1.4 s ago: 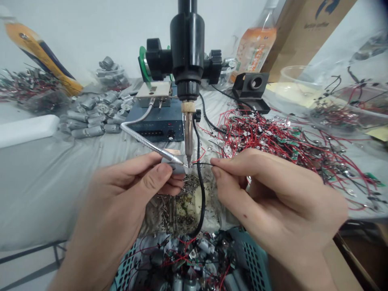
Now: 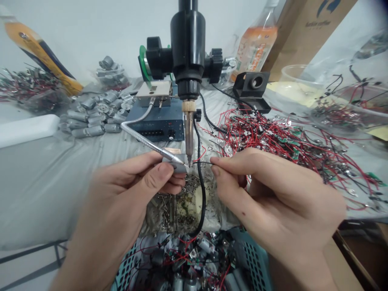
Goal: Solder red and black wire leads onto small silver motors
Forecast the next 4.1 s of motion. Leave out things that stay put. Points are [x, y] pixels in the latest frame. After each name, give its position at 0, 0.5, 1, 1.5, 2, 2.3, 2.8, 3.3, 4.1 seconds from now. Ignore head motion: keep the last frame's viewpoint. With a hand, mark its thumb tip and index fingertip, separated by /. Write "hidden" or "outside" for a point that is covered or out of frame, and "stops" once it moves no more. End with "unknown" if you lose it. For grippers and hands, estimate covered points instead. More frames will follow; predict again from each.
left hand: [176, 161]/[174, 166] [178, 165]/[175, 170] [178, 164]/[177, 169] [175, 164]/[172, 171] [175, 163]/[174, 171] [174, 163]/[176, 175] [173, 162]/[175, 174] [176, 162]/[182, 171] [175, 164]/[175, 170]
right hand: [221, 166]/[216, 180] [223, 165]/[216, 181] [222, 168]/[217, 184] [222, 168]/[214, 183] [222, 169]/[216, 183] [221, 168]/[216, 182] [227, 172]/[218, 187] [223, 170]/[215, 183] [223, 169]/[216, 183]

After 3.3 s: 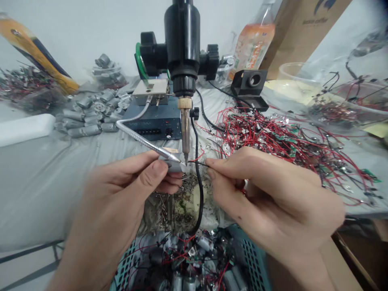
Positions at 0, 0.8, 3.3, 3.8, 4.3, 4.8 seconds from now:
small silver motor: [171, 162] [173, 164] hidden [173, 187] [173, 160] [174, 159]
red and black wire lead assembly: [204, 163] [205, 165] hidden [201, 198] [201, 162] [201, 162]

